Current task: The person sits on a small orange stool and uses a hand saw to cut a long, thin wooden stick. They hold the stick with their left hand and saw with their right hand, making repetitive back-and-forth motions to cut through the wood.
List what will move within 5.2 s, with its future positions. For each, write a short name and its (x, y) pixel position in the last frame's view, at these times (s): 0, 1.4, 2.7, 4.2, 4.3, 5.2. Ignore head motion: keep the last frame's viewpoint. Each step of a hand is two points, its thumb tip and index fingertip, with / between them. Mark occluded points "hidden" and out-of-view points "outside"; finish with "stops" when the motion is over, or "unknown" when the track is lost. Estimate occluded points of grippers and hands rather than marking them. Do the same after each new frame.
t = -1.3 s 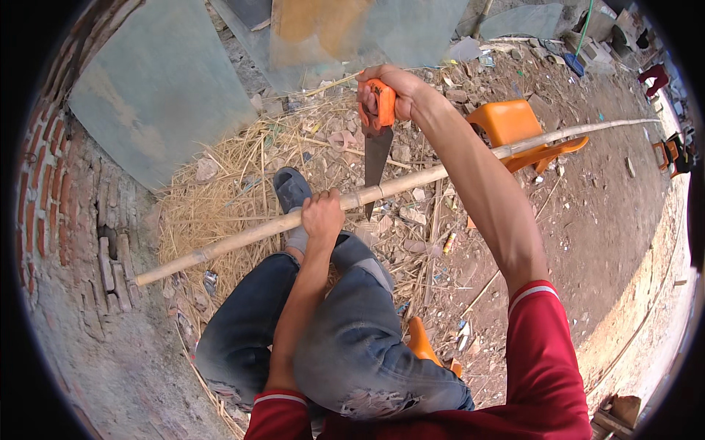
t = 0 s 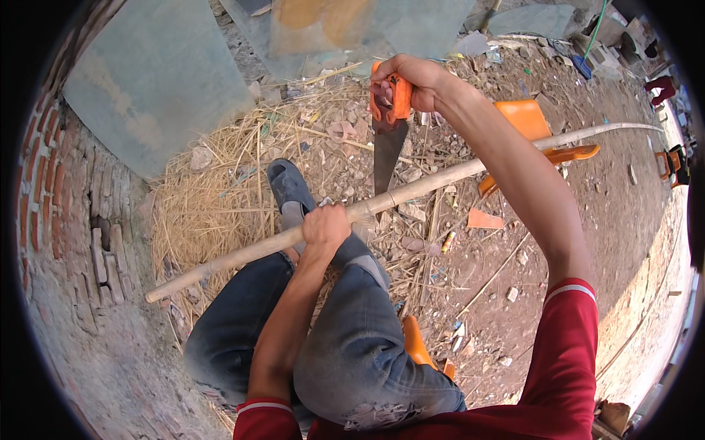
hand saw with orange handle: (390, 130) (444, 214) (430, 234) (425, 230) (418, 227) (409, 243)
long thin wooden stick: (388, 200) (389, 177) (418, 189) (389, 166) (388, 164) (386, 160)
left hand: (341, 220)/(335, 214) (331, 196)/(327, 187) (339, 221)/(336, 211) (343, 183)/(335, 167) (340, 182)/(335, 168) (336, 177)/(332, 169)
right hand: (372, 76)/(375, 78) (441, 292)/(449, 274) (429, 301)/(437, 299) (417, 301)/(427, 300) (411, 301)/(420, 298) (408, 319)/(415, 308)

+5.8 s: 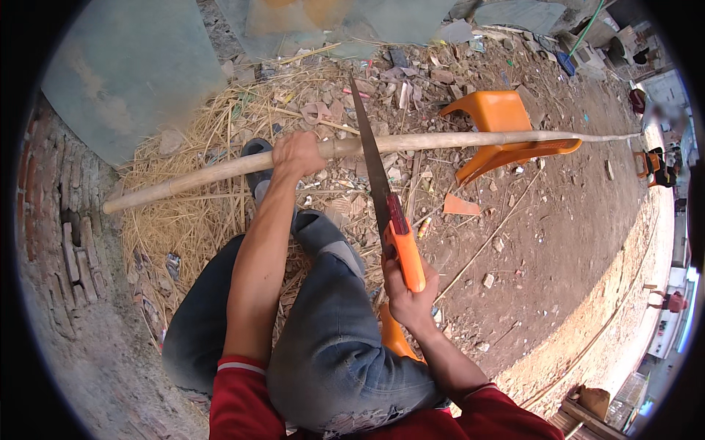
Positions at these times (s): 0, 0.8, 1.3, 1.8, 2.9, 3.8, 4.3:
hand saw with orange handle: (384, 198) (381, 169) (376, 136) (415, 151) (373, 237) (389, 206) (388, 217)
long thin wooden stick: (366, 145) (354, 163) (355, 149) (367, 147) (374, 139) (362, 143) (365, 138)
left hand: (314, 162)/(309, 152) (318, 179)/(313, 168) (308, 167)/(304, 157) (313, 163)/(309, 155) (308, 156)/(302, 147) stops
right hand: (389, 263)/(387, 243) (388, 221)/(387, 225) (389, 134)/(384, 135) (423, 204)/(419, 203) (387, 306)/(388, 307) (400, 275)/(398, 271) (394, 278)/(391, 278)

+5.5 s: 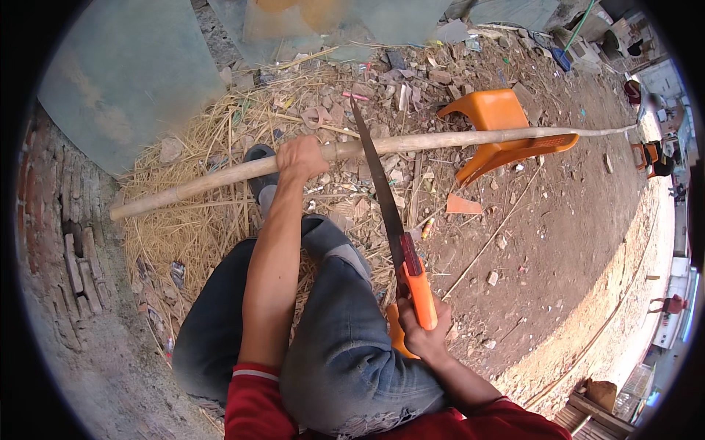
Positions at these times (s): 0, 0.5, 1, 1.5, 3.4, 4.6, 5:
hand saw with orange handle: (395, 229) (385, 182) (385, 153) (397, 196) (391, 186) (446, 75) (441, 205)
long thin wooden stick: (366, 147) (380, 156) (367, 155) (377, 149) (368, 158) (383, 156) (392, 149)
left hand: (315, 164)/(309, 156) (325, 176)/(317, 168) (314, 173)/(308, 165) (315, 172)/(311, 162) (318, 177)/(313, 168) (318, 177)/(311, 165) (318, 174)/(310, 158)
right hand: (400, 291)/(397, 291) (390, 235)/(387, 236) (389, 182)/(387, 188) (405, 267)/(406, 266) (397, 244)/(399, 247) (478, 127)/(484, 150) (435, 274)/(441, 268)

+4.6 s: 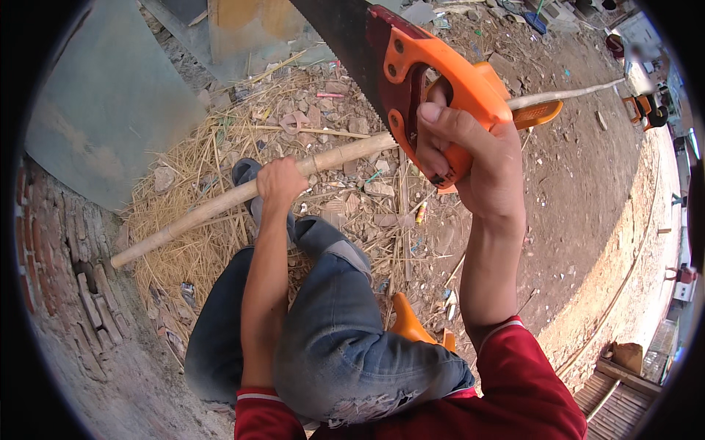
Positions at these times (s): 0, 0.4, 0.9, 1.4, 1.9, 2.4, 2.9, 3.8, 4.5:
hand saw with orange handle: (380, 60) (421, 189) (401, 214) (386, 216) (374, 223) (337, 130) (363, 29) (373, 228) (367, 224)
long thin wooden stick: (361, 148) (370, 140) (381, 135) (363, 140) (343, 145) (343, 153) (351, 149) (359, 154) (354, 156)
right hand: (423, 106)/(435, 129) (423, 259)/(429, 252) (409, 281)/(415, 272) (405, 288)/(410, 284) (395, 287)/(395, 289) (337, 121)/(339, 129) (359, 57)/(368, 66) (384, 299)/(389, 297) (376, 289)/(380, 284)

